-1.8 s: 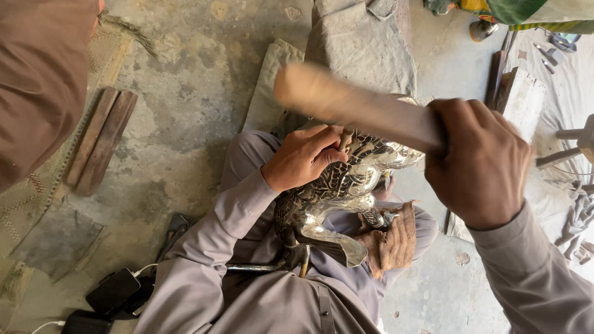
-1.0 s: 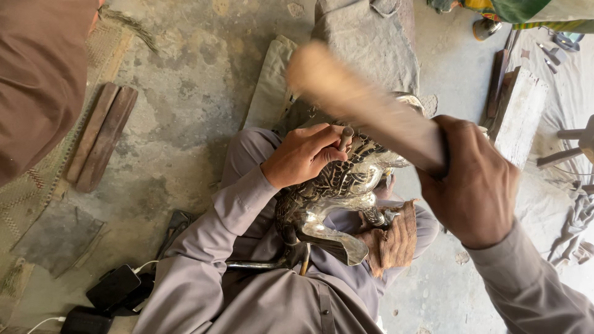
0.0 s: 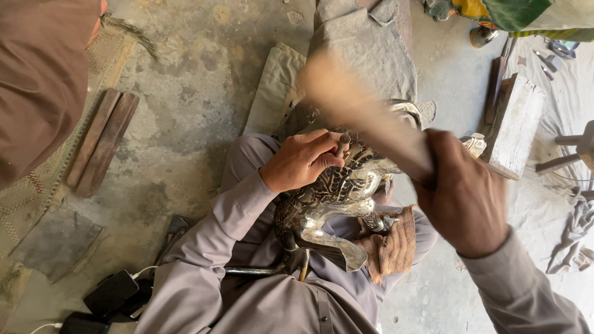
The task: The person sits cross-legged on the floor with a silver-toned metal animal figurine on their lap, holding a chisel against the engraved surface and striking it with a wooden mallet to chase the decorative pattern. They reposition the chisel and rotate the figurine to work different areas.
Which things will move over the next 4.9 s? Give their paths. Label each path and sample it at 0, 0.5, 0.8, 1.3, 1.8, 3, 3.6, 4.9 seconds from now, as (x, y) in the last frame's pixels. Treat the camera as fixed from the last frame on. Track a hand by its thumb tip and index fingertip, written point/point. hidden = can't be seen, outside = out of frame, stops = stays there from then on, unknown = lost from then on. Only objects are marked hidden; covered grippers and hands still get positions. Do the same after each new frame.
wooden mallet stick: (382, 128) (386, 140) (391, 135) (387, 140) (383, 141) (454, 241) (461, 260) (443, 152)
small metal chisel: (342, 147) (341, 150) (339, 148) (335, 150) (335, 151) (249, 166) (260, 188) (335, 127)
left hand: (344, 163)/(342, 148) (344, 161)/(342, 146) (344, 162)/(340, 147) (343, 159)/(339, 144) (341, 159)/(338, 147) (270, 165)/(259, 154) (283, 188)/(271, 174) (345, 149)/(340, 130)
right hand: (418, 163)/(431, 139) (430, 162)/(427, 139) (427, 156)/(430, 133) (425, 154)/(423, 135) (424, 153)/(425, 136) (429, 238)/(425, 239) (435, 256)/(433, 251) (477, 166)/(464, 138)

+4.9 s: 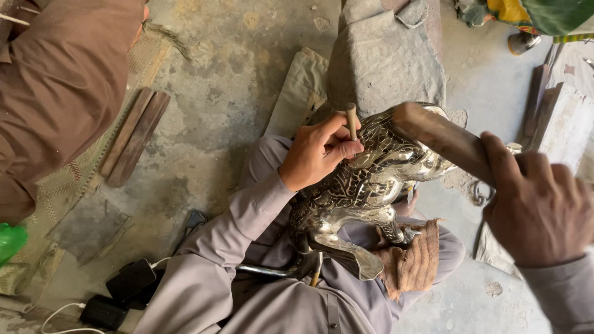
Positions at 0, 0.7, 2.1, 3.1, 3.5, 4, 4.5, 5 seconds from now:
wooden mallet stick: (469, 153) (467, 87) (431, 116) (432, 77) (412, 104) (402, 82) (392, 60) (371, 74)
small metal chisel: (352, 122) (353, 126) (352, 138) (352, 135) (350, 134) (329, 127) stops
left hand: (361, 146)/(356, 127) (361, 149)/(354, 134) (357, 153)/(350, 140) (355, 154)/(353, 139) (351, 155)/(351, 141) (342, 148)/(337, 135) stops
right hand: (507, 169)/(493, 138) (497, 136)/(474, 80) (448, 121)/(446, 97) (441, 126)/(447, 103) (426, 123)/(436, 110) (434, 108)/(440, 74) (404, 71)/(392, 40) (403, 81)/(403, 63)

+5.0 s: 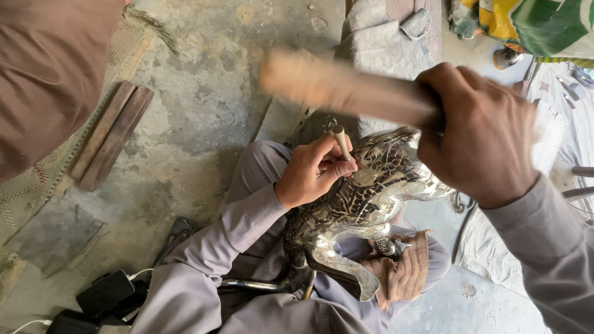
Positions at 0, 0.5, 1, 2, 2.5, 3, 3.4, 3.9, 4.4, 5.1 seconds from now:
wooden mallet stick: (394, 99) (387, 91) (422, 126) (372, 119) (392, 116) (415, 138) (402, 129) (373, 85) (384, 114) (348, 102)
small metal chisel: (342, 144) (343, 146) (344, 151) (340, 149) (342, 150) (341, 156) (333, 148) (330, 145) stops
left hand: (355, 166)/(348, 153) (355, 168)/(346, 159) (354, 168)/(344, 161) (346, 170)/(340, 157) (345, 172)/(340, 157) (344, 171)/(339, 159) (337, 164)/(335, 151) (340, 166)/(330, 158) stops
right hand: (429, 110)/(431, 91) (434, 117)/(434, 106) (425, 106)/(432, 104) (424, 133)/(422, 124) (420, 131)/(416, 106) (438, 140)/(436, 127) (421, 152)/(433, 118) (408, 116)/(408, 99) (391, 111)/(397, 99) (371, 118)/(383, 98)

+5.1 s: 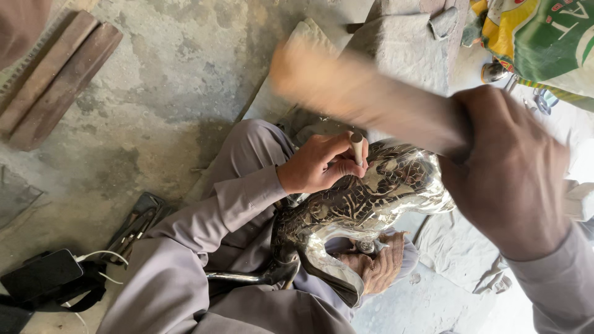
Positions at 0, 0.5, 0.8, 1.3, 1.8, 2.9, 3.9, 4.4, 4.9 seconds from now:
wooden mallet stick: (408, 113) (417, 137) (497, 176) (433, 292) (442, 305) (502, 232) outside outside (523, 220)
small metal chisel: (357, 150) (355, 151) (322, 121) (239, 162) (269, 202) (428, 161) (436, 167) stops
left hand: (365, 175)/(359, 162) (362, 172)/(356, 161) (334, 140)/(328, 131) (257, 173)/(250, 160) (294, 207)/(284, 191) (416, 188)/(433, 162) (425, 191)/(437, 163) (430, 194)/(433, 168) (429, 193)/(437, 168)
right hand: (432, 138)/(457, 119) (464, 160)/(471, 143) (487, 210)/(526, 202) (410, 271)/(407, 270) (423, 286)/(421, 287) (497, 257)/(525, 244) (576, 219)/outside (572, 237)/outside (547, 242)/(566, 214)

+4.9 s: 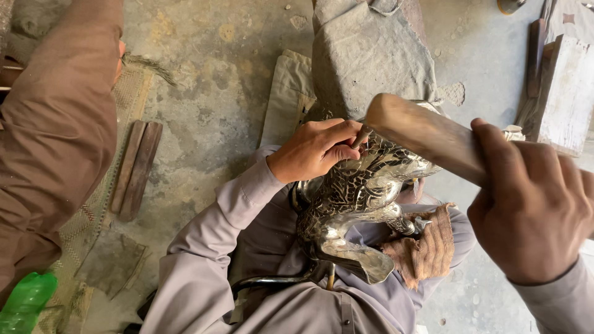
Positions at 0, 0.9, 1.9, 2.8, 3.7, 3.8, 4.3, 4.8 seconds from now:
wooden mallet stick: (459, 151) (426, 86) (378, 88) (390, 93) (394, 100) (390, 56) (379, 104) (378, 114)
small metal chisel: (361, 137) (322, 133) (326, 130) (328, 129) (329, 137) (327, 131) (329, 136) (326, 139)
left hand: (362, 157)/(365, 134) (340, 146)/(330, 137) (341, 143)/(332, 134) (342, 146)/(331, 135) (338, 148)/(328, 135) (337, 148)/(327, 135) (335, 150)/(326, 139) (330, 152)/(324, 137)
right hand: (498, 165)/(488, 130) (461, 115)/(468, 79) (407, 83)/(404, 68) (413, 92)/(412, 77) (420, 100)/(400, 80) (419, 94)/(405, 71) (400, 101)/(395, 88) (407, 111)/(396, 89)

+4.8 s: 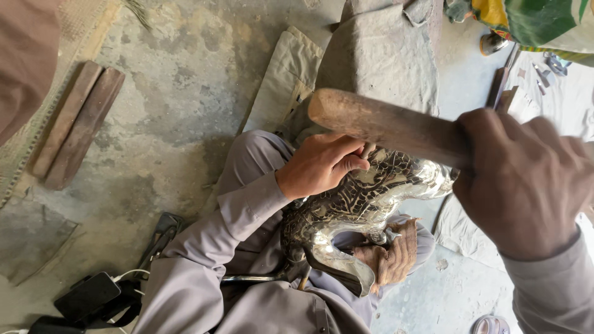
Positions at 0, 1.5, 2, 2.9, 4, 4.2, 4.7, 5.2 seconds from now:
wooden mallet stick: (441, 141) (454, 87) (450, 73) (400, 131) (403, 124) (398, 117) (519, 131) (460, 277)
small metal chisel: (368, 151) (359, 149) (354, 147) (345, 158) (336, 153) (338, 143) (302, 126) (267, 163)
left hand: (370, 166)/(366, 149) (358, 169)/(363, 143) (352, 167)/(359, 145) (348, 169)/(355, 151) (340, 164)/(345, 148) (341, 159)/(339, 145) (313, 145)/(308, 131) (282, 178)/(276, 168)
right hand: (475, 146)/(474, 122) (452, 149)/(444, 127) (447, 149)/(430, 123) (437, 154)/(431, 127) (444, 130)/(442, 114) (445, 121)/(440, 108) (486, 175)/(491, 167) (436, 268)/(442, 267)

